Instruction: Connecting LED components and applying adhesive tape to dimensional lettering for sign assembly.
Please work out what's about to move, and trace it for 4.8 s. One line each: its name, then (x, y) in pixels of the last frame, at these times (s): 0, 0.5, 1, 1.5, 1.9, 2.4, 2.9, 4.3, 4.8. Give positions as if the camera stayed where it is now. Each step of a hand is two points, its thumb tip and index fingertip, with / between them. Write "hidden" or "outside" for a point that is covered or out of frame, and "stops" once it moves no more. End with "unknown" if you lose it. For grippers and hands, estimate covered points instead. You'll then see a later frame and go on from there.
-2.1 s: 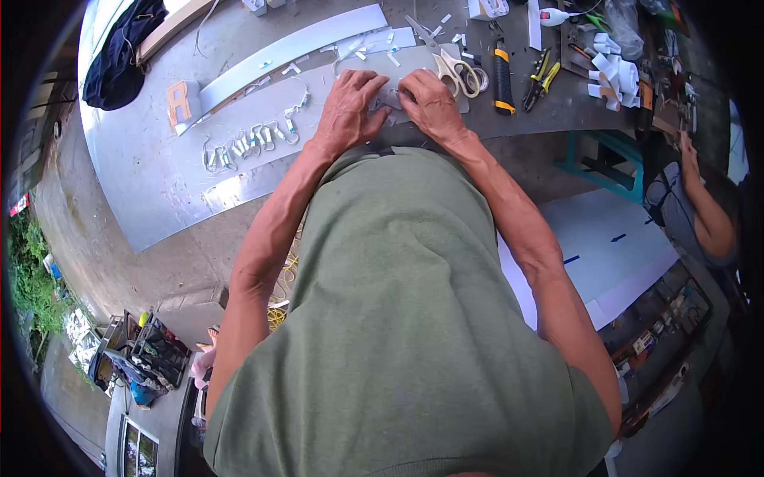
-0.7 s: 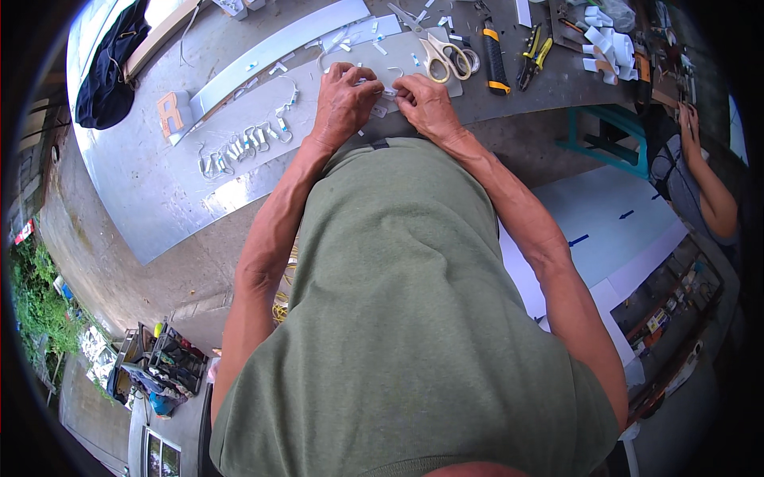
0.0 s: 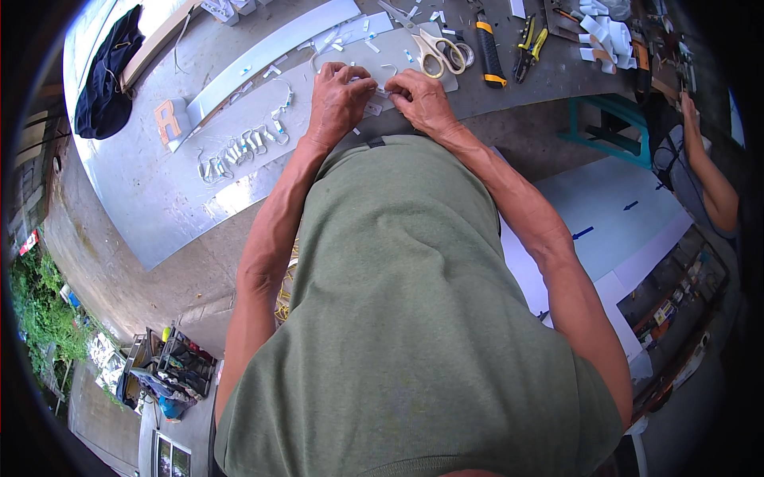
clear letter R backplate with LED modules and wires: (377, 100) (377, 100) (377, 100) (376, 99) (374, 99) (363, 96) (362, 90) (348, 72) (351, 64)
left hand: (370, 90)/(376, 85) (369, 90)/(374, 83) (368, 90)/(374, 85) (368, 91)/(374, 84) (366, 92)/(372, 81) (346, 100)/(350, 78) (342, 95)/(338, 95) (342, 71)/(358, 68) (352, 65)/(364, 75)
right hand: (394, 96)/(389, 89) (393, 95)/(388, 89) (393, 95)/(387, 88) (389, 83)/(391, 80) (381, 88)/(390, 83) (379, 90)/(390, 84) (381, 98)/(379, 77) (373, 82)/(368, 75) (373, 80)/(372, 72)

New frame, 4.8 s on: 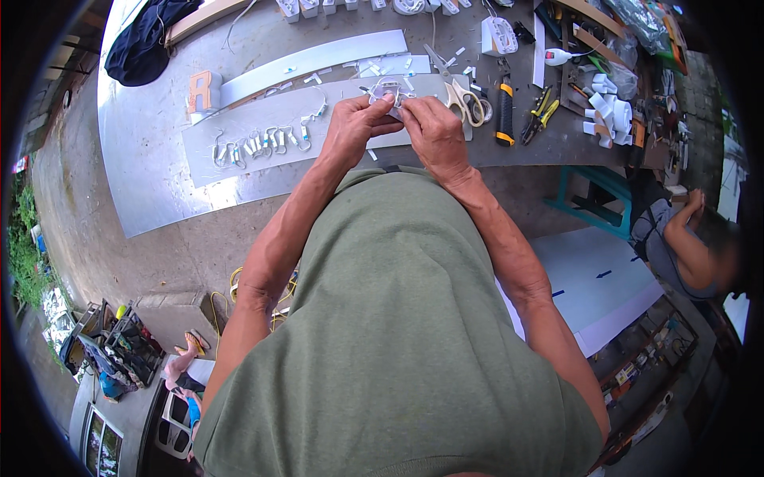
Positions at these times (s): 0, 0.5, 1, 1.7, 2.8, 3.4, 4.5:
clear letter R backplate with LED modules and wires: (389, 94) (400, 87) (394, 86) (403, 89) (399, 86) (407, 89) (399, 84)
left hand: (389, 95)/(396, 108) (392, 93)/(402, 96) (385, 87)/(401, 97) (399, 95)/(409, 105) (389, 92)/(393, 103) (398, 101)/(396, 95) (386, 95)/(386, 90)
right hand: (405, 113)/(406, 106) (405, 104)/(403, 109) (417, 105)/(414, 92) (409, 109)/(412, 106) (410, 109)/(415, 101) (410, 103)/(417, 102) (411, 100)/(410, 101)

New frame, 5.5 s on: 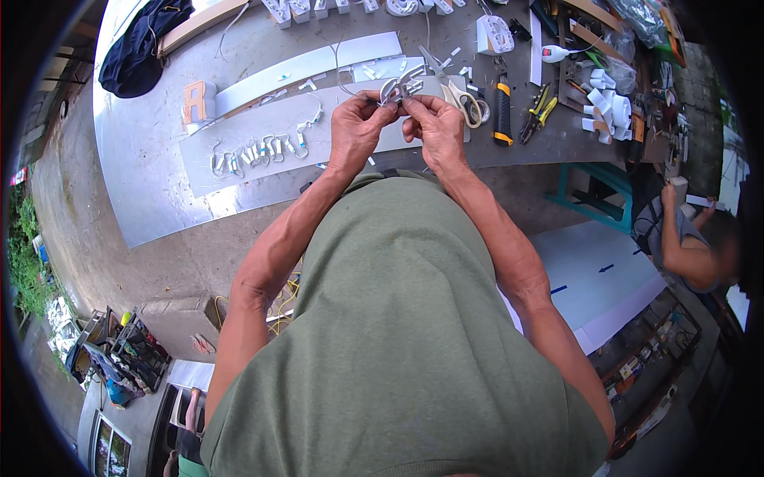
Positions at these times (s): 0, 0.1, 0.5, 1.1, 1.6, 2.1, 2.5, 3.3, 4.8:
clear letter R backplate with LED modules and wires: (400, 88) (400, 89) (400, 89) (394, 93) (403, 100) (394, 106) (397, 108) (404, 112) (404, 128)
left hand: (392, 104)/(392, 98) (392, 105)/(392, 98) (393, 106)/(392, 99) (381, 100)/(382, 94) (391, 110)/(388, 99) (397, 109)/(396, 97) (402, 114)/(395, 103) (402, 119)/(397, 102) (404, 135)/(402, 97)
right hand: (407, 100)/(405, 102) (407, 99)/(404, 103) (408, 97)/(405, 102) (422, 106)/(430, 96) (410, 116)/(425, 94) (416, 119)/(428, 96) (422, 115)/(422, 101) (419, 113)/(419, 120) (425, 128)/(415, 119)

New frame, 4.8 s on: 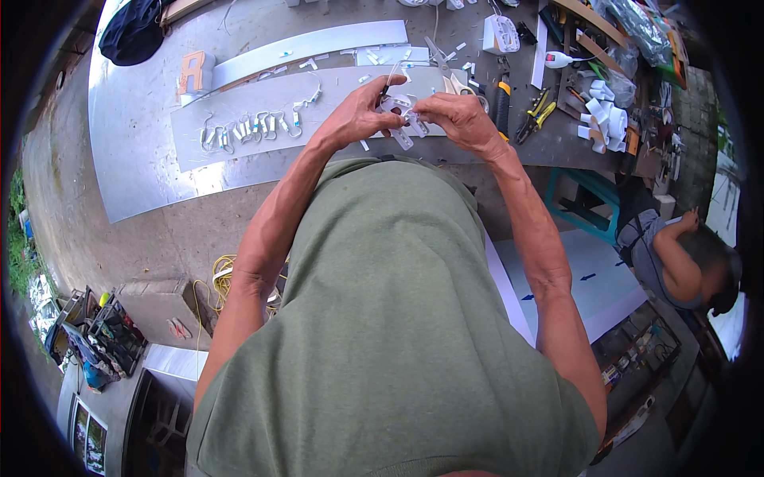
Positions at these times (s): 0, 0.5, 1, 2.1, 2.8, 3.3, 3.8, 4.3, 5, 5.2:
right hand: (424, 117)/(415, 107) (422, 119)/(421, 113) (431, 115)/(428, 104) (434, 109)/(428, 106) (428, 118)/(424, 110) (424, 117)/(421, 108) (422, 115)/(423, 107) (418, 105)/(419, 108) stops

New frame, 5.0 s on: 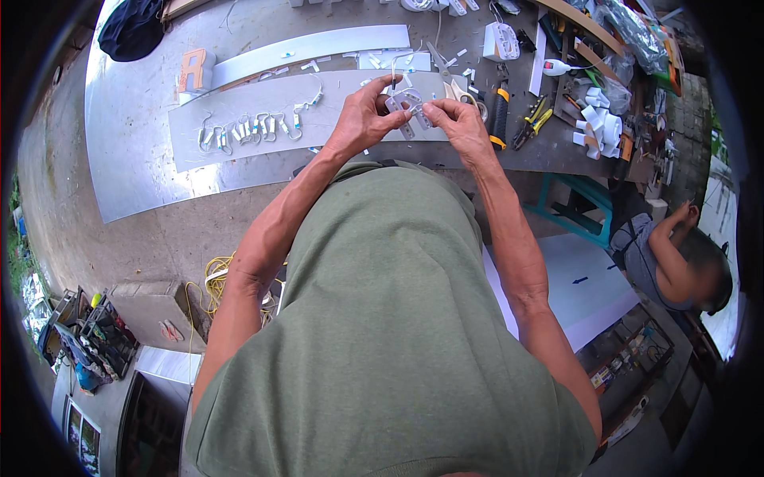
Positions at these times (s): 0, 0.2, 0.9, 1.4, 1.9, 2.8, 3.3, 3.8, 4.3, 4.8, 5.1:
clear letter R backplate with LED modules and wires: (407, 110) (405, 110) (413, 105) (398, 119) (397, 102) (458, 96) (474, 55) (427, 16) (406, 62) (399, 58) (408, 61)
white dimensional letter R shell with tan face: (195, 70) (195, 70) (195, 70) (195, 70) (195, 70) (195, 70) (204, 61) (396, 89) (396, 65) (398, 60) (408, 63)
left hand: (407, 115)/(397, 79) (407, 116)/(398, 80) (404, 120)/(396, 91) (389, 116)/(391, 98) (387, 105)/(387, 90) (292, 61)/(268, 48) (219, 60)/(177, 60) (386, 56)/(401, 53) (369, 45)/(380, 32) (406, 75)/(376, 35) (396, 67)/(383, 37)
right hand: (424, 107)/(422, 109) (421, 109)/(420, 110) (426, 106)/(425, 104) (431, 101)/(418, 105) (400, 132)/(413, 101) (461, 113)/(465, 101) (484, 75)/(490, 64) (443, 47)/(452, 23) (419, 84)/(427, 66) (415, 87)/(424, 61) (423, 89)/(433, 70)

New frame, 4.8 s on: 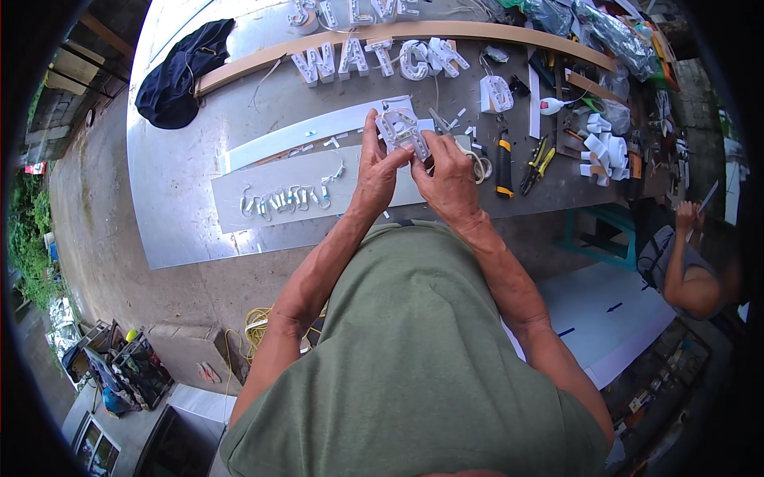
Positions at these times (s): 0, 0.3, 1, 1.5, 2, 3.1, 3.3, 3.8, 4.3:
clear letter R backplate with LED modules and wires: (402, 132) (411, 133) (409, 137) (411, 135) (494, 1) outside outside (436, 6) (437, 8)
white dimensional letter R shell with tan face: (400, 137) (408, 138) (408, 142) (409, 139) (483, 4) outside outside (431, 9) (434, 12)
left hand: (409, 148)/(382, 111) (400, 142)/(388, 112) (399, 138)/(393, 115) (402, 141)/(392, 118) (399, 73)/(397, 61) outside outside outside outside
right hand: (419, 157)/(423, 133) (426, 157)/(433, 139) (427, 159)/(431, 139) (429, 157)/(432, 138) (504, 22)/(511, 14) (480, 10)/(486, 8) (466, 9)/(471, 10) (440, 23)/(446, 22) (450, 24)/(457, 23)

